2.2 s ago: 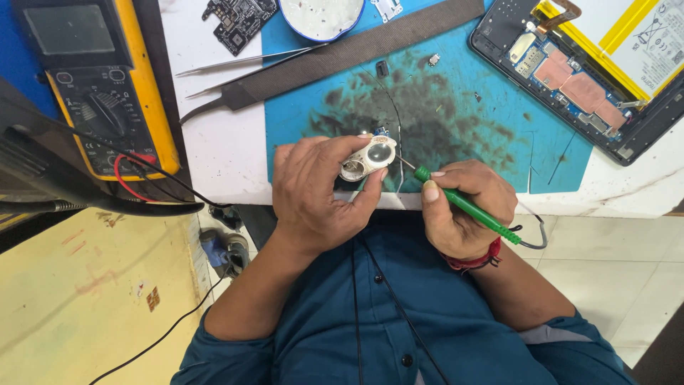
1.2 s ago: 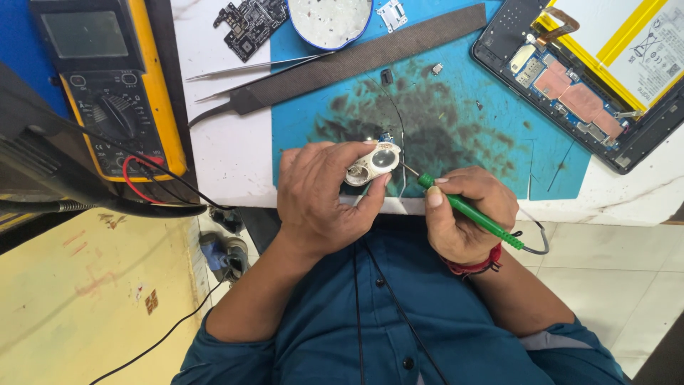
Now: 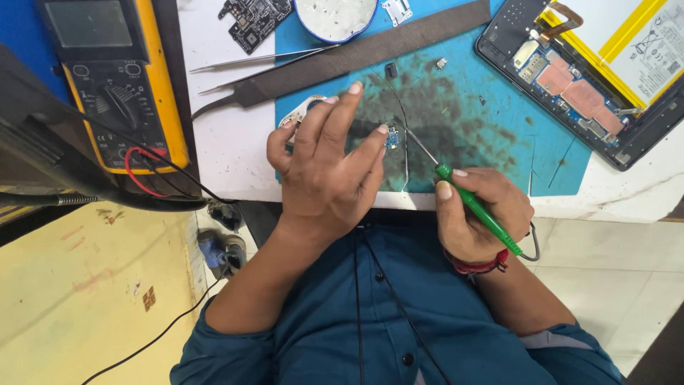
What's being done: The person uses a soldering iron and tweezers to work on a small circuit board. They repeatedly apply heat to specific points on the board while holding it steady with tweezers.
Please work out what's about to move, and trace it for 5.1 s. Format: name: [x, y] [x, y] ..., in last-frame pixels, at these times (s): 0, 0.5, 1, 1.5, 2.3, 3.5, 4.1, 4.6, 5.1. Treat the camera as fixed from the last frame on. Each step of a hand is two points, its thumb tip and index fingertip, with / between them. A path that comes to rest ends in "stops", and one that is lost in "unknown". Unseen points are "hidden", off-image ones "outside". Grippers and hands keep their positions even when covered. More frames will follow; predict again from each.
green soldering iron: [470, 201] [459, 209] [455, 209] stops
left hand: [378, 153]/[381, 131] [384, 181]/[375, 152] [385, 175]/[374, 151] stops
right hand: [445, 179]/[458, 173] [431, 187]/[447, 184] [428, 185]/[442, 185] stops

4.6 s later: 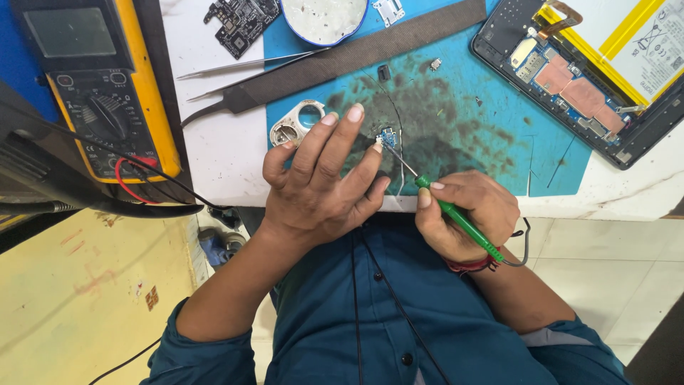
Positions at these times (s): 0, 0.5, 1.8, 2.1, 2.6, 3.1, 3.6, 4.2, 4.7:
green soldering iron: [451, 211] [450, 211] [449, 210] [449, 210] [449, 209] [475, 200] [503, 235] [540, 221] [542, 204]
left hand: [381, 179]/[374, 152] [381, 179]/[374, 152] [381, 178]/[376, 151] [380, 179]/[375, 152] [381, 179]/[374, 152] [378, 177]/[373, 149] [381, 175]/[362, 160] [381, 175]/[361, 155] [379, 171]/[374, 153]
right hand: [423, 187]/[438, 188] [423, 187]/[438, 187] [423, 186]/[438, 186] [423, 187]/[437, 187] [422, 185]/[436, 184] [450, 178]/[466, 171] [477, 213]/[486, 208] [511, 192]/[515, 192] [523, 185]/[528, 170]

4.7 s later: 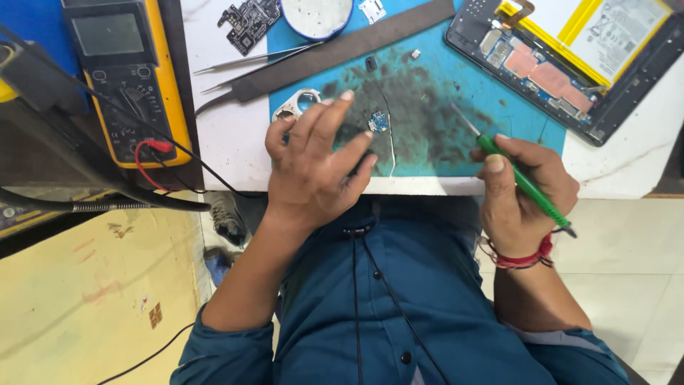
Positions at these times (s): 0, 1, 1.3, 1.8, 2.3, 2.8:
green soldering iron: [515, 173] [440, 185] [434, 185] [429, 186] stops
left hand: [372, 154]/[366, 136] [361, 149]/[365, 134] stops
right hand: [496, 156]/[501, 146] [418, 170]/[433, 164] [414, 170]/[430, 166] [409, 170]/[423, 167] stops

